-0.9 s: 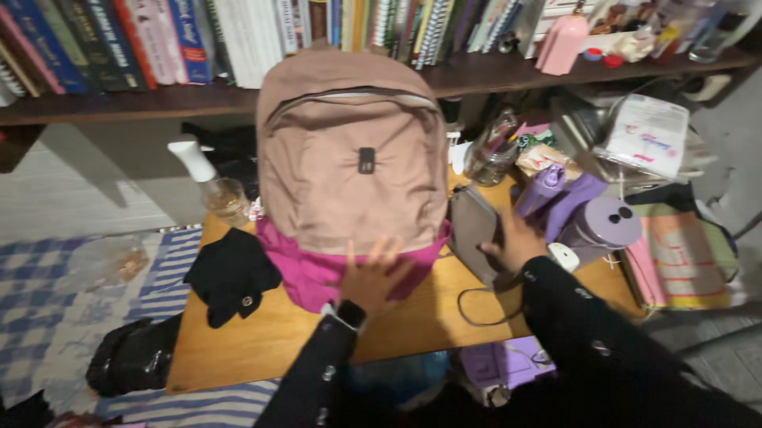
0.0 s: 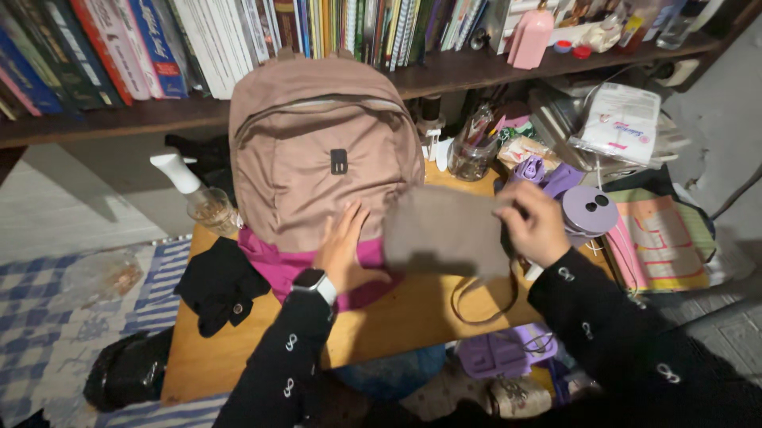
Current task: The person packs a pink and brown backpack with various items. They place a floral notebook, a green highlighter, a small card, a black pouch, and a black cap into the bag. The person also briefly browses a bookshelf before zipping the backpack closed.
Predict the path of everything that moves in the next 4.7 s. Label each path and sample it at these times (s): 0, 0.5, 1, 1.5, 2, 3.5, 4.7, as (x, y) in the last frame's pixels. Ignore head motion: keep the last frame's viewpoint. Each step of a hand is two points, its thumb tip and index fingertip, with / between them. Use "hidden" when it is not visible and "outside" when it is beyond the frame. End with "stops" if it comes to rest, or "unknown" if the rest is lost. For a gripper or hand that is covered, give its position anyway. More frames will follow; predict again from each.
gray-brown zip pouch with wrist strap: (446, 232) (340, 187) (383, 291) (354, 315) (373, 308) (351, 333) (351, 333)
left hand: (387, 278)/(373, 218) (450, 283)/(445, 251) (276, 254)/(280, 228) (369, 258)/(375, 234) (351, 307)/(354, 289) (340, 280)/(328, 238) (340, 275)/(316, 233)
right hand: (501, 209)/(502, 202) (435, 150)/(440, 138) (413, 236)/(412, 229) (382, 270)/(379, 233) (403, 287)/(401, 272) (371, 269)/(371, 234) (354, 266)/(367, 221)

